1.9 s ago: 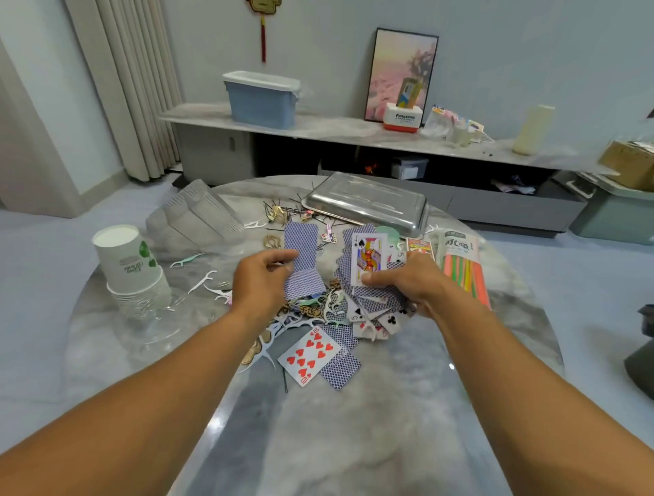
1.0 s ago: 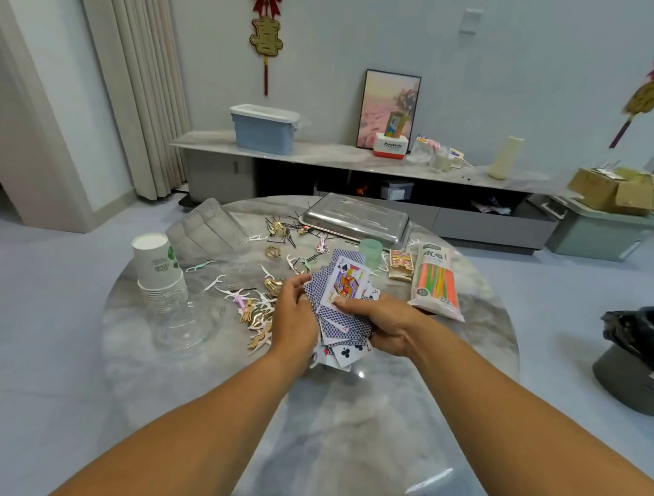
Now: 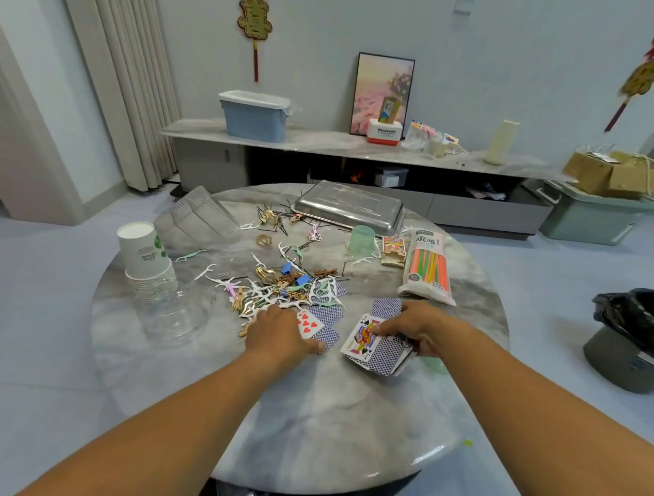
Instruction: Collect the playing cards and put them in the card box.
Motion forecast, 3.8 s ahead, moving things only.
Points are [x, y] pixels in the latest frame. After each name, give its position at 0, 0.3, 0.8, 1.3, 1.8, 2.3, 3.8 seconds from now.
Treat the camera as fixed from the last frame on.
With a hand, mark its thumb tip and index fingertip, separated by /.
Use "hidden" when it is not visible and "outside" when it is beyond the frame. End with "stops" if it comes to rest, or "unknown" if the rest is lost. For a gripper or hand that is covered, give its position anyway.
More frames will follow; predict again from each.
stack of playing cards: [378, 341] [366, 348] stops
blue-backed playing card: [328, 313] [328, 313] [328, 313] [319, 315] [314, 303] [311, 303] [343, 256]
blue-backed playing card: [326, 337] [326, 337] [326, 337] [326, 337] [326, 337] [326, 337] [296, 327]
left hand: [327, 344]/[295, 321] [325, 341]/[293, 320] [313, 338]/[303, 305] [322, 339]/[299, 302] [318, 332]/[296, 294] [316, 326]/[294, 284] [295, 320]/[297, 297]
right hand: [369, 338]/[382, 324] [357, 341]/[381, 332] [335, 294]/[343, 289] [314, 285]/[321, 286] [315, 286]/[317, 291] [301, 286]/[305, 287] [339, 250]/[348, 248]

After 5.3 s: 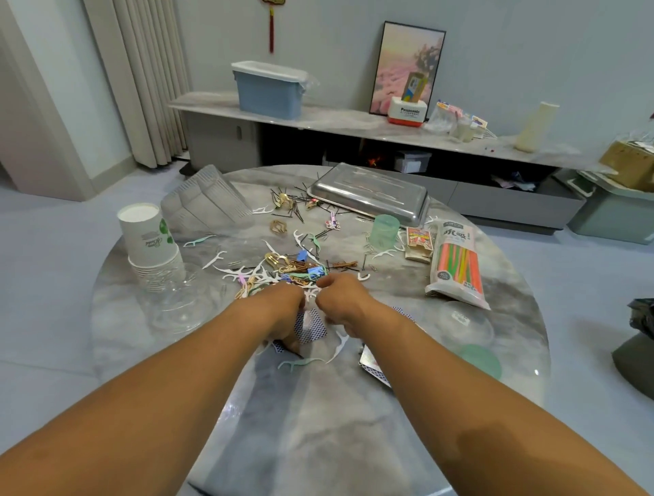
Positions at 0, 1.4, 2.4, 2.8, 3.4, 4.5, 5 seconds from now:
metal tray: [368, 193] [368, 193] [367, 190] [366, 167] [322, 107] [322, 185] [321, 191]
left hand: [301, 354]/[302, 312] [322, 240]/[333, 214] [328, 214]/[324, 204] [328, 172]/[333, 184] [293, 111]/[296, 112] [294, 190]/[295, 189] [297, 205]/[301, 202]
right hand: [321, 302]/[313, 288] [380, 211]/[371, 214] [352, 200]/[349, 203] [358, 170]/[349, 165] [356, 173]/[349, 168] [339, 220]/[333, 217] [337, 223]/[334, 225]

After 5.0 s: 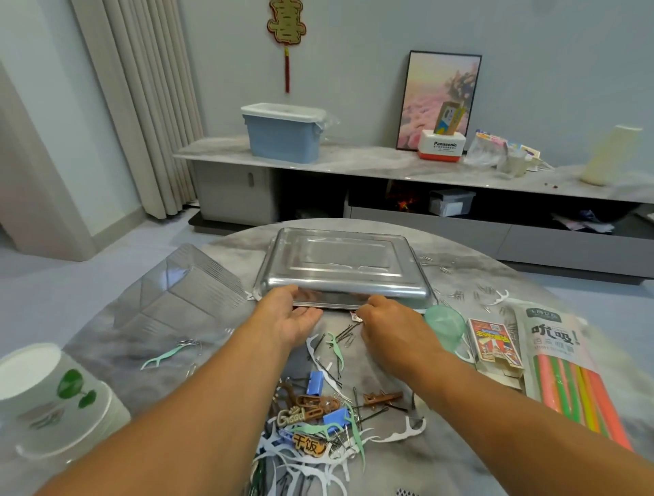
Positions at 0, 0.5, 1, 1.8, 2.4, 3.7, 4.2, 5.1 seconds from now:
left hand: [310, 293]/[314, 290] [335, 344]/[338, 339] outside outside outside outside outside outside
right hand: [368, 319]/[363, 321] [411, 376]/[406, 380] outside outside outside outside outside outside

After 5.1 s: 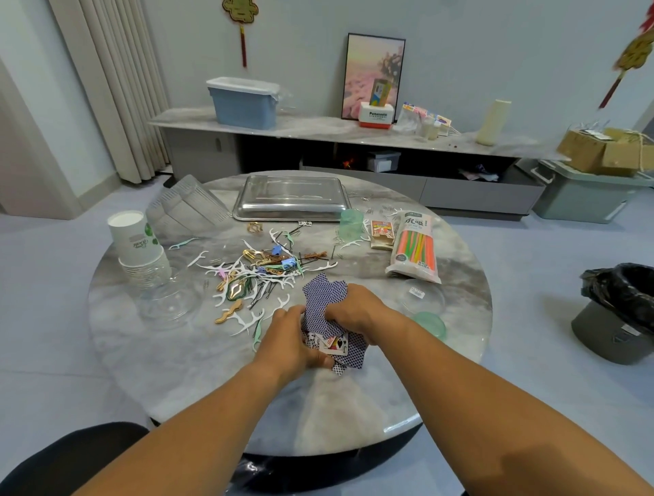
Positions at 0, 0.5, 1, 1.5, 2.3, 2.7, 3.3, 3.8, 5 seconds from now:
stack of playing cards: [331, 322] [333, 284] [363, 296] [360, 301] [364, 301] [336, 322] [339, 332] [317, 326] [332, 322]
left hand: [336, 366]/[307, 305] [320, 348]/[292, 288] [353, 365]/[333, 321] [331, 376]/[314, 335] [340, 368]/[315, 346] [338, 355]/[335, 321] [339, 346]/[332, 324] [342, 351]/[322, 306] [342, 343]/[341, 314]
right hand: [326, 310]/[332, 308] [327, 297]/[335, 270] [350, 296]/[369, 282] [348, 303]/[367, 287] [355, 307]/[366, 290] [342, 338]/[334, 307] [359, 283]/[369, 276] [320, 299]/[314, 301] [315, 302]/[334, 273]

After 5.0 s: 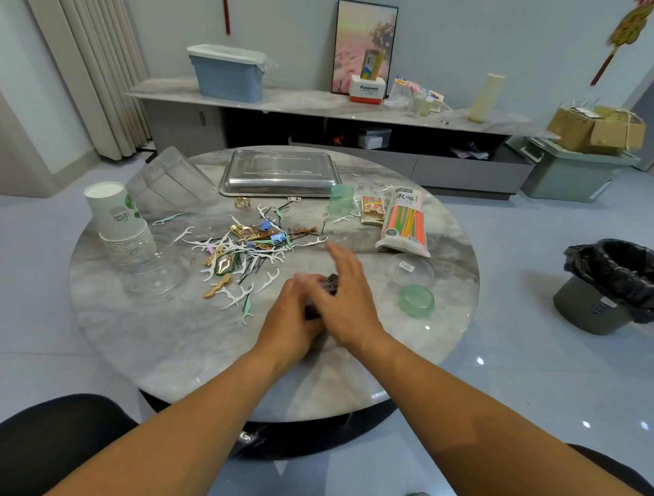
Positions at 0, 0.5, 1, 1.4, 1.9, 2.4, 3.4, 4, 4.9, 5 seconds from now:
stack of playing cards: [322, 294] [325, 295] [326, 295] [318, 284] [329, 287] [332, 294] [339, 291] [323, 293] [352, 265] [343, 265]
left hand: [332, 314]/[331, 285] [337, 320]/[321, 278] [332, 317]/[322, 282] [328, 304]/[326, 282] [329, 313]/[323, 273] [336, 313]/[322, 270] [334, 307]/[330, 269] [322, 300]/[322, 290] [300, 316]/[289, 280] [288, 299]/[270, 262]
right hand: [305, 273]/[324, 245] [351, 256]/[330, 267] [356, 260]/[339, 279] [288, 285]/[318, 244] [307, 277]/[339, 253] [352, 249]/[350, 259] [371, 248]/[357, 261] [329, 262]/[325, 272] [334, 244]/[339, 250] [324, 249]/[331, 251]

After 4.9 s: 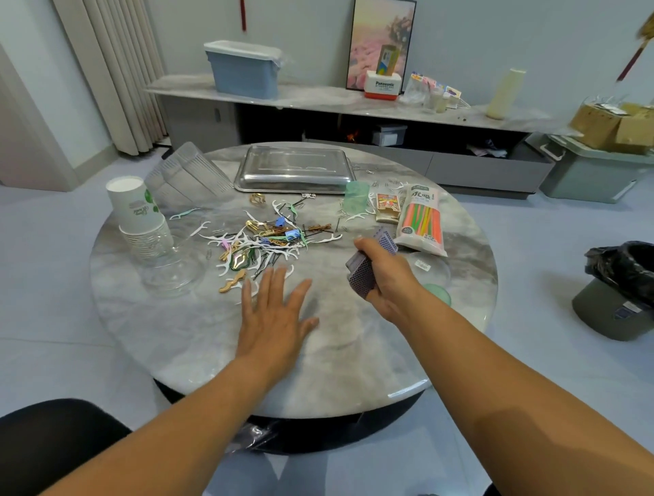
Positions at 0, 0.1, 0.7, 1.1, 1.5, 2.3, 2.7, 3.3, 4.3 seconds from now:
stack of playing cards: [368, 263] [359, 263] [336, 260] [305, 258] [305, 250] [294, 248] [285, 250] [287, 255] [278, 259]
left hand: [314, 313]/[304, 277] [303, 295]/[285, 258] [338, 208]/[362, 245] [302, 217]/[337, 251] [314, 237]/[335, 240] [310, 250]/[311, 244] [308, 260]/[304, 249] [315, 254]/[309, 250] [292, 243]/[298, 246]
right hand: [351, 242]/[355, 248] [340, 246]/[347, 248] [310, 241]/[311, 250] [287, 303]/[283, 232] [292, 289]/[301, 201] [321, 260]/[320, 258] [330, 266]/[327, 260] [326, 269]/[325, 265] [358, 234]/[350, 246]

